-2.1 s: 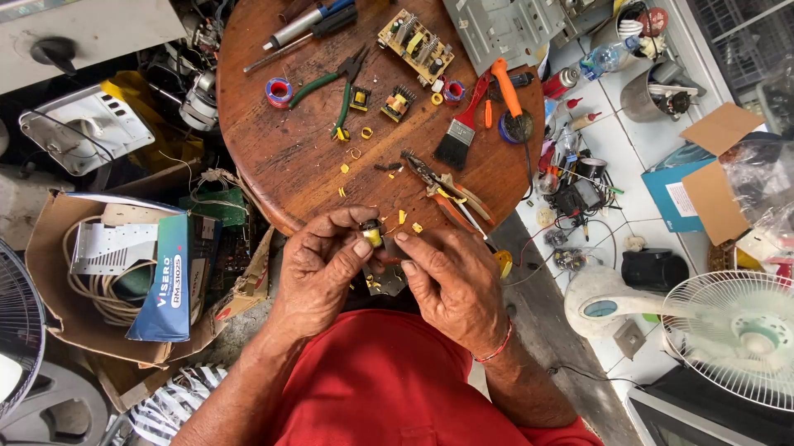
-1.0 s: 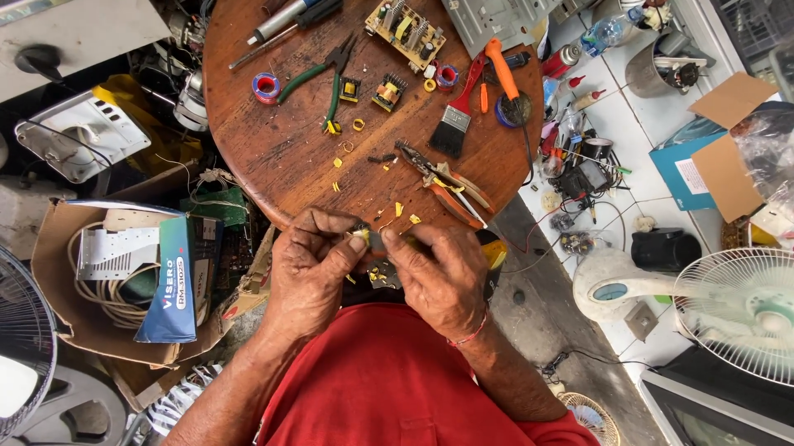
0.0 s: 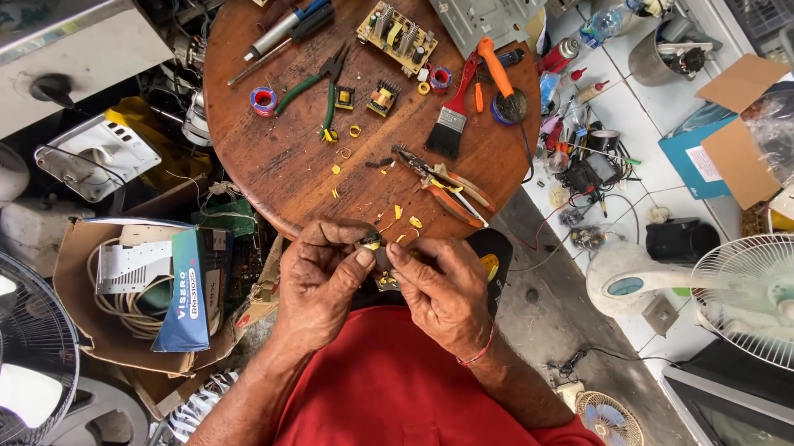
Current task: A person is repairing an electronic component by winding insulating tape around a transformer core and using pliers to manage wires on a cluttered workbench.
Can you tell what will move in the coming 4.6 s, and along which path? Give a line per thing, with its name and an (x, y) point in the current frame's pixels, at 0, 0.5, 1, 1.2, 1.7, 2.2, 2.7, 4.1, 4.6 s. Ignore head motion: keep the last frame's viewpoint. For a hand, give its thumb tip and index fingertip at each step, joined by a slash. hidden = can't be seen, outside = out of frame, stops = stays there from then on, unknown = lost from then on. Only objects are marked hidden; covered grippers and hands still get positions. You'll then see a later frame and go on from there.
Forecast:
small yellow-taped transformer: (370, 243) (377, 280) (376, 241) (379, 239) (382, 240) (391, 244) (395, 252) (384, 228) (375, 231)
yellow utility knife: (488, 265) (496, 264) (505, 262) (504, 261) (505, 256) (454, 266) (452, 272) (440, 251) (413, 255)
left hand: (373, 252)/(367, 231) (376, 285)/(371, 274) (377, 247)/(373, 231) (382, 253)/(377, 236) (393, 256)/(384, 237) (395, 262)/(387, 239) (404, 265)/(395, 245) (376, 237)/(379, 229) (372, 242)/(372, 221)
right hand: (401, 266)/(388, 248) (517, 172)/(509, 166) (408, 259)/(398, 243) (407, 260)/(395, 243) (414, 258)/(394, 238) (394, 280)/(401, 233) (407, 277)/(399, 256) (422, 264)/(430, 215) (418, 265)/(411, 229)

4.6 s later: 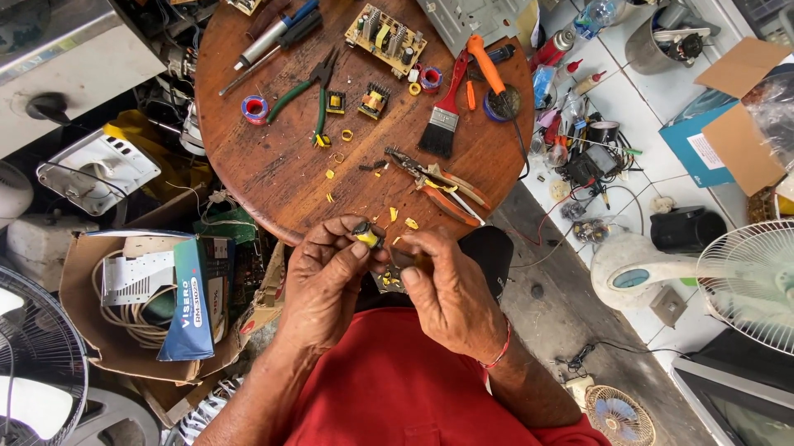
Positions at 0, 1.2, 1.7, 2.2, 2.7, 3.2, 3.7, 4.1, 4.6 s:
small yellow-taped transformer: (367, 235) (368, 253) (364, 249) (364, 230) (371, 234) (370, 239) (373, 240) (374, 246) (367, 248)
yellow utility knife: (404, 259) (390, 257) (388, 258) (419, 244) (392, 255) (387, 253) (417, 259) (398, 262) (397, 260)
left hand: (365, 247)/(364, 226) (367, 261)/(353, 246) (378, 255)/(369, 240) (363, 242)/(364, 210) (366, 244)/(361, 220) (366, 244)/(364, 228) (372, 250)/(364, 228) (378, 257)/(368, 239) (359, 252)/(359, 232)
right hand: (410, 268)/(402, 233) (404, 259)/(372, 236) (405, 260)/(375, 237) (430, 256)/(406, 227) (402, 265)/(378, 234) (398, 258)/(376, 230) (393, 260)/(392, 233) (385, 253)/(382, 250) (408, 256)/(406, 266)

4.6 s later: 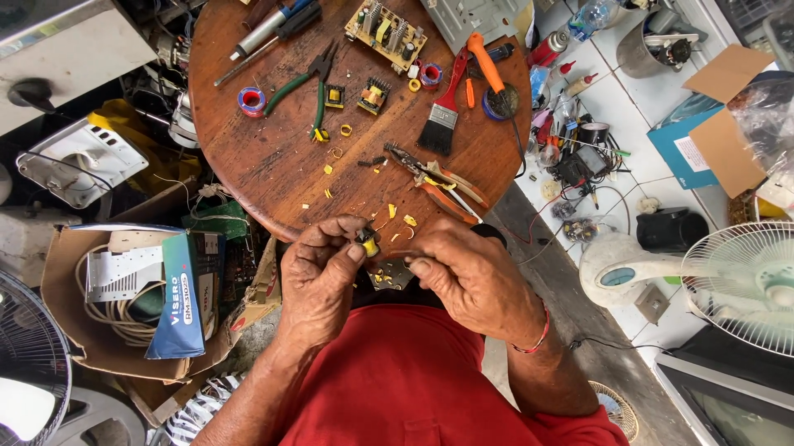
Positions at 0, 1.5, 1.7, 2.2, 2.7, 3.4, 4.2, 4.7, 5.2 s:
small yellow-taped transformer: (368, 243) (376, 250) (376, 249) (385, 254) (375, 247) (371, 244) (370, 244) (368, 238) (369, 236)
yellow utility knife: (403, 255) hidden hidden (403, 256) (413, 242) (507, 283) (517, 272) (512, 273) (497, 275)
left hand: (361, 248)/(360, 226) (373, 253)/(377, 237) (374, 254)/(381, 238) (377, 258)/(384, 238) (367, 248)/(376, 233) (365, 247)/(371, 225) (361, 246)/(367, 231) (365, 244)/(365, 234) (364, 241)/(360, 230)
right hand: (414, 252)/(412, 261) (382, 253)/(396, 249) (381, 254)/(402, 257) (388, 257)/(409, 262) (419, 249)/(414, 241) (401, 263)/(395, 248) (395, 266)/(382, 249) (393, 261)/(380, 248) (390, 260)/(381, 240)

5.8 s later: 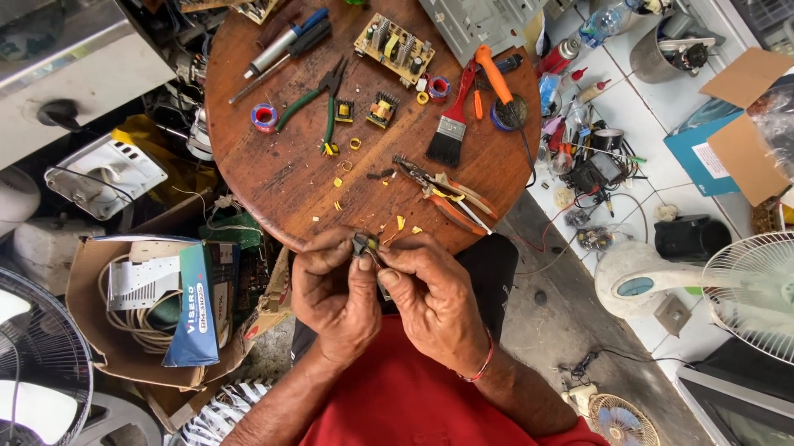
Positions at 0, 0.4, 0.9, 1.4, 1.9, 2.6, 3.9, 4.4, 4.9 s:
small yellow-taped transformer: (365, 244) (375, 261) (367, 249) (373, 263) (366, 253) (364, 248) (349, 198) (368, 196) (369, 196)
yellow utility knife: (383, 263) (382, 265) (381, 269) (381, 269) (380, 269) (380, 265) (471, 134) stops
orange-handled pliers: (442, 192) (442, 192) (442, 192) (442, 192) (442, 192) (442, 192) (438, 188) (402, 213) (410, 205)
left hand: (360, 258)/(344, 262) (378, 275)/(361, 273) (368, 261)/(353, 248) (374, 274)/(358, 267) (367, 265)/(355, 252) (367, 249)/(352, 234) (350, 206)/(346, 195) (368, 209)/(353, 191) (368, 209)/(357, 195)
right hand: (384, 274)/(380, 260) (393, 283)/(384, 245) (390, 281)/(378, 242) (390, 283)/(381, 252) (390, 283)/(378, 244) (388, 274)/(372, 242) (443, 224)/(464, 183) (407, 248)/(422, 211) (412, 243)/(433, 205)

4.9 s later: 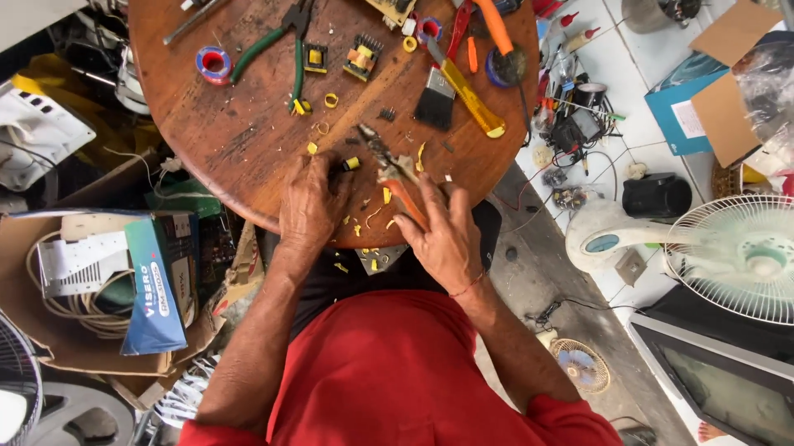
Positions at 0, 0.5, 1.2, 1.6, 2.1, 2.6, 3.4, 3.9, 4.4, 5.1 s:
orange-handled pliers: (397, 175) (388, 194) (394, 185) (384, 183) (399, 172) (405, 169) (391, 183) (393, 176) (385, 186) (384, 139)
left hand: (347, 178)/(334, 163) (352, 180)/(336, 162) (355, 168)/(347, 158) (355, 168)/(345, 157) (357, 169)/(345, 156) (356, 173)/(345, 157) (356, 178)/(349, 168) (356, 177)/(355, 167) (360, 178)/(353, 168) (336, 178)/(325, 162)
right hand: (400, 218)/(423, 175) (392, 234)/(412, 193) (400, 225)/(408, 184) (397, 224)/(394, 186) (404, 222)/(409, 189) (416, 216)/(414, 180) (399, 240)/(414, 183) (404, 239)/(410, 191) (392, 244)/(389, 199) (395, 192)/(411, 140)

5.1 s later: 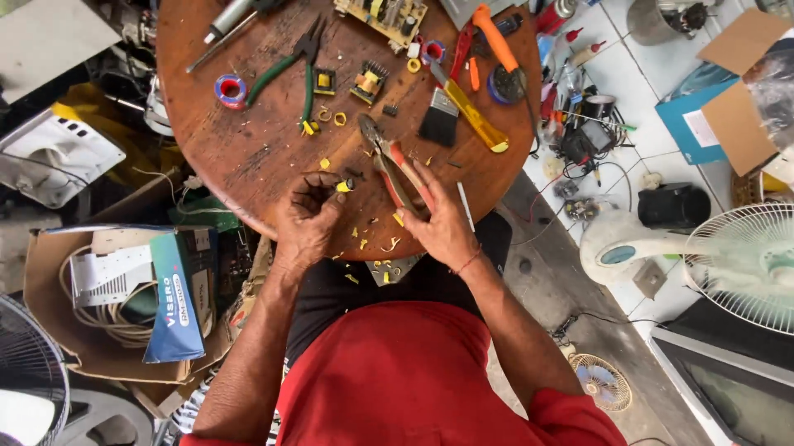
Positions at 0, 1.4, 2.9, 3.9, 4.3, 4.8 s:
small yellow-taped transformer: (345, 186) (382, 242) (386, 233) (349, 199) (347, 209) (350, 199)
orange-handled pliers: (388, 159) (395, 161) (395, 161) (386, 164) (364, 226) (403, 213)
left hand: (344, 196)/(334, 181) (378, 253)/(366, 237) (379, 249)/(372, 232) (345, 213)/(340, 203) (347, 209)/(342, 202) (346, 206)/(341, 201)
right hand: (401, 209)/(414, 159) (402, 250)/(397, 244) (393, 242)/(403, 220) (391, 204)/(412, 160) (369, 260)/(383, 217) (386, 252)/(422, 203)

